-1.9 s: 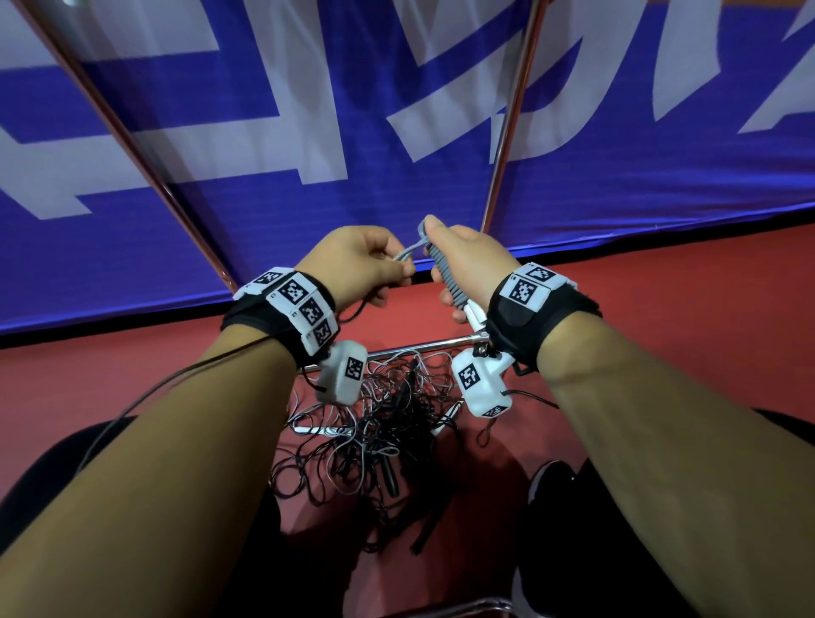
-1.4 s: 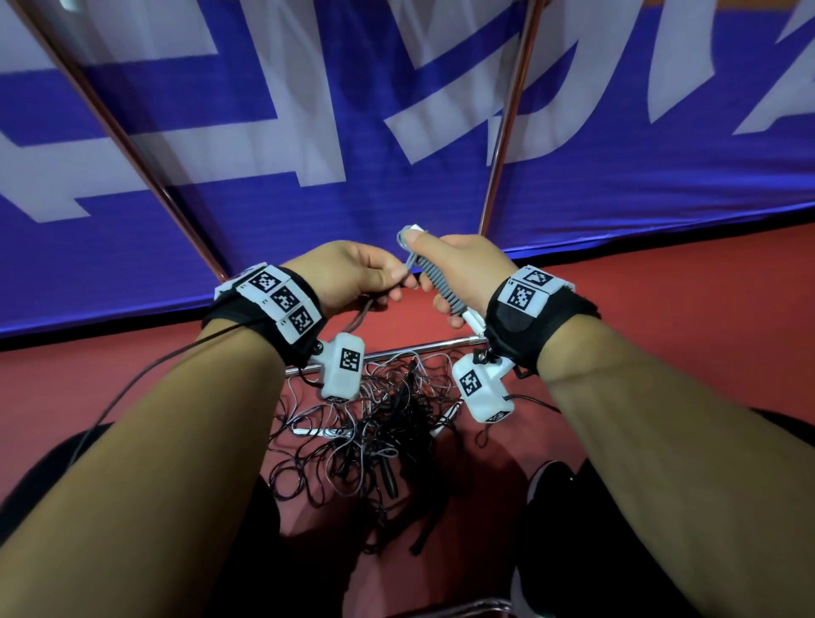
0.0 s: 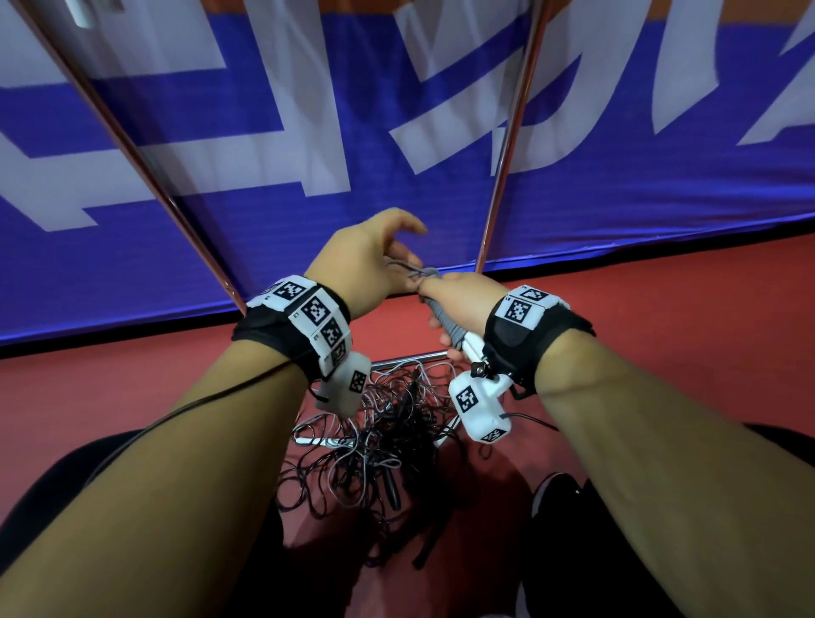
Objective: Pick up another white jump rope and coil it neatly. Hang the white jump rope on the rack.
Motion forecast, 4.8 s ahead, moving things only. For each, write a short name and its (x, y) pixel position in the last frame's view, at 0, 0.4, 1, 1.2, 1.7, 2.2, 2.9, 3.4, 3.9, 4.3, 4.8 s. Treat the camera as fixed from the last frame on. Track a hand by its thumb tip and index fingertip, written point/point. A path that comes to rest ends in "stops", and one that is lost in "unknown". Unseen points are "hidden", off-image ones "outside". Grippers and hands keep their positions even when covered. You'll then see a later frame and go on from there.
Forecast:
white-handled jump rope with gray cord: (444, 317) (446, 300) (437, 297) (439, 295) (434, 297) (427, 297) (426, 296) (418, 284) (379, 303) (277, 226) (156, 5)
left hand: (416, 286)/(423, 248) (408, 276)/(414, 247) (403, 258)/(407, 257) (406, 253)/(408, 246) (407, 255)/(413, 253) (399, 246)/(405, 249) (403, 233)/(413, 259) (378, 238)/(378, 255) (348, 220)/(337, 241) (251, 70)/(246, 95) outside
right hand: (414, 282)/(422, 298) (428, 229)/(415, 285) (420, 237)/(416, 263) (425, 236)/(421, 257) (408, 245)/(405, 245) (403, 250)/(394, 242) (400, 246)/(389, 234) (392, 252)/(397, 257) (341, 273)/(345, 256) (269, 137)/(274, 132) outside

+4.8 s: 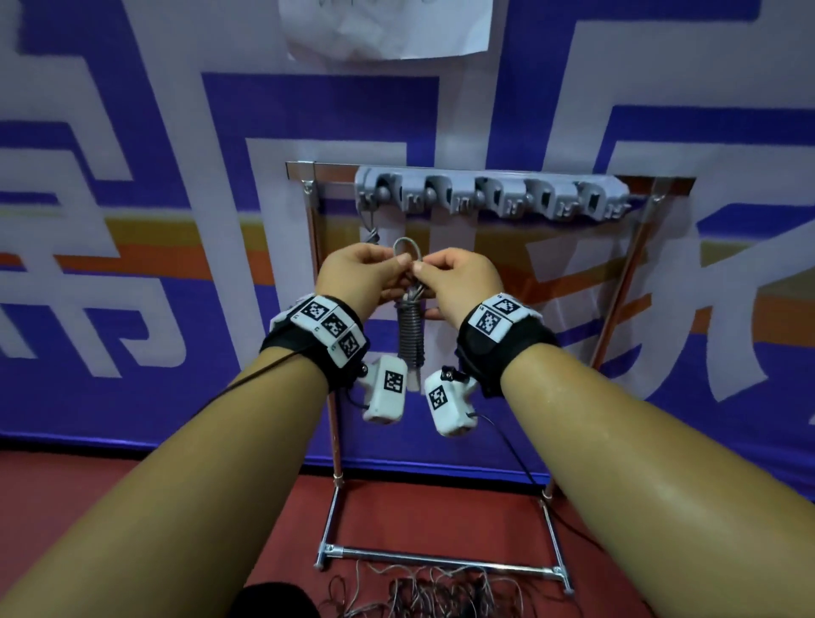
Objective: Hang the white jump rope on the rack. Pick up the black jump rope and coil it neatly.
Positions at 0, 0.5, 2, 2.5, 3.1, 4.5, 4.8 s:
white-handled jump rope with gray cord: (410, 331) (413, 272) hidden hidden (404, 270) stops
black jump rope: hidden hidden hidden (459, 598) (468, 492) (505, 443) (510, 458)
left hand: (405, 263)/(401, 263) (406, 195)/(405, 211) (448, 610)/(443, 606) (456, 571)/(457, 582) (460, 466)/(460, 459) (479, 319)/(484, 329) (495, 415)/(505, 442)
right hand: (414, 264)/(416, 269) (416, 216)/(416, 224) outside (463, 606)/(464, 593) (456, 527)/(447, 504) (484, 424)/(475, 459) (517, 370)/(498, 404)

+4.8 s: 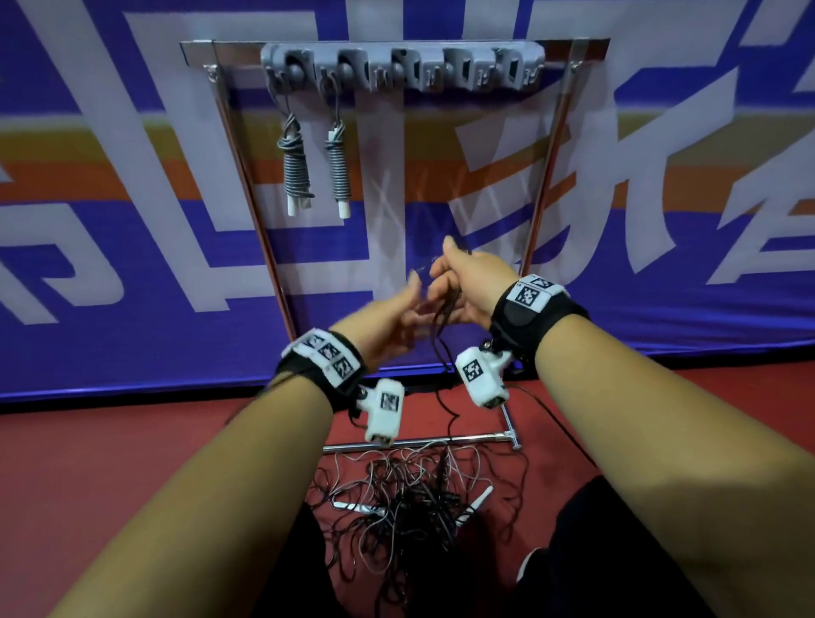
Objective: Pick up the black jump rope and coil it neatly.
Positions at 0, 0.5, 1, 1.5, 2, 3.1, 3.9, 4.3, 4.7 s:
black jump rope: (443, 319) (447, 348) (438, 356) (435, 346) (439, 371) (444, 349) (434, 376) (434, 370) (429, 385)
left hand: (425, 279)/(440, 309) (443, 319)/(450, 327) (398, 283)/(413, 301) (427, 395)/(432, 392) (369, 289)/(383, 298) (365, 279)/(382, 288) (376, 322)/(386, 318) (378, 345)/(373, 347) (400, 365)/(433, 340)
right hand: (445, 240)/(430, 274) (457, 242)/(439, 296) (422, 341)/(416, 350) (427, 324)/(419, 327) (407, 360)/(408, 366) (415, 316)/(411, 336) (415, 329)/(404, 363) (419, 330)/(409, 347) (406, 367)/(402, 374)

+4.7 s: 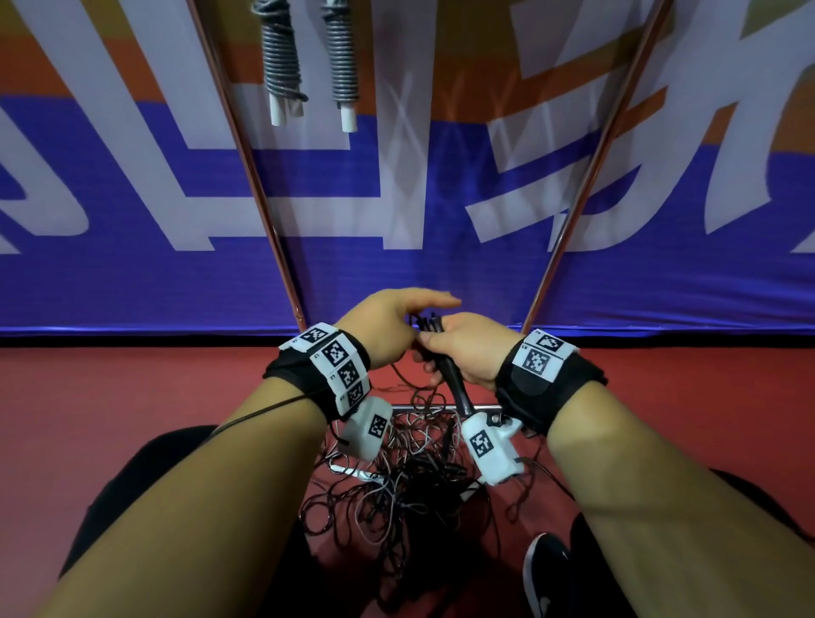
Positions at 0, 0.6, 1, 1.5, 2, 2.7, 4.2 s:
black jump rope: (448, 363) (439, 312) (431, 300) (443, 277) (443, 279) (452, 275) (409, 347)
left hand: (413, 335)/(457, 306) (405, 282)/(425, 284) (409, 295)/(405, 293) (420, 294)/(425, 286) (433, 278)/(426, 265) (422, 247)/(425, 263) (427, 332)/(429, 320)
right hand: (419, 337)/(415, 347) (422, 330)/(435, 333) (432, 312)/(432, 323) (438, 296)/(425, 295) (404, 308)/(419, 290) (427, 285)/(425, 290) (420, 384)/(404, 374)

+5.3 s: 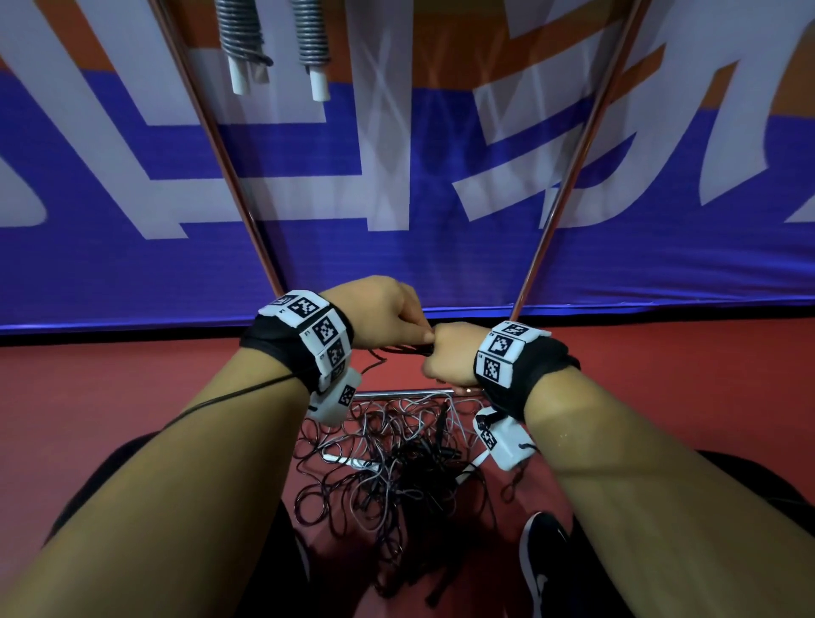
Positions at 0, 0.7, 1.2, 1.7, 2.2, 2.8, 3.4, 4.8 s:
black jump rope: (418, 348) (447, 298) (434, 279) (453, 273) (451, 274) (435, 279) (410, 343) (475, 245)
left hand: (430, 336)/(429, 339) (435, 317)/(427, 335) (441, 258)/(436, 271) (448, 261)/(432, 308) (426, 312)/(427, 325) (442, 327)/(424, 337) (400, 312)/(410, 303) (441, 343)/(443, 334)
right hand: (436, 365)/(442, 375) (436, 310)/(444, 313) (429, 320)/(427, 316) (450, 293)/(441, 303) (447, 302)/(438, 286) (435, 309)/(435, 299) (432, 372)/(435, 373) (465, 263)/(456, 262)

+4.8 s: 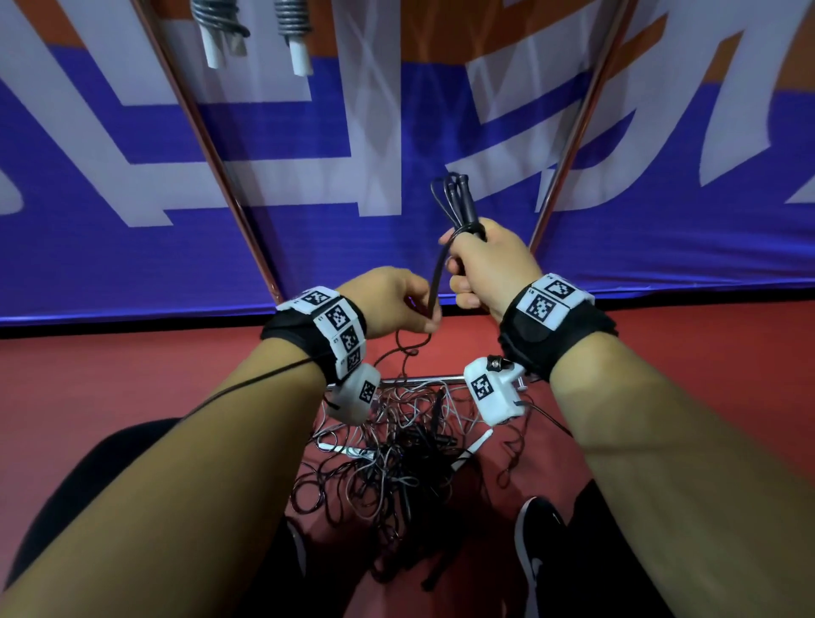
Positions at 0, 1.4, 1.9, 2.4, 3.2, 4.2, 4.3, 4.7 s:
black jump rope: (467, 228) (467, 229) (463, 241) (464, 249) (436, 248) (437, 254) (443, 251) (456, 245)
left hand: (434, 330)/(435, 321) (447, 261)/(440, 278) (443, 247)/(448, 242) (441, 253)/(446, 248) (445, 226)/(432, 265) (451, 230)/(449, 260) (450, 230)/(448, 257) (442, 234)/(428, 272)
right hand: (457, 247)/(448, 246) (461, 247)/(454, 246) (455, 258)/(445, 258) (456, 272)/(448, 265) (425, 277)/(415, 275) (432, 279)/(428, 277) (435, 273)/(430, 272) (450, 262)/(447, 266)

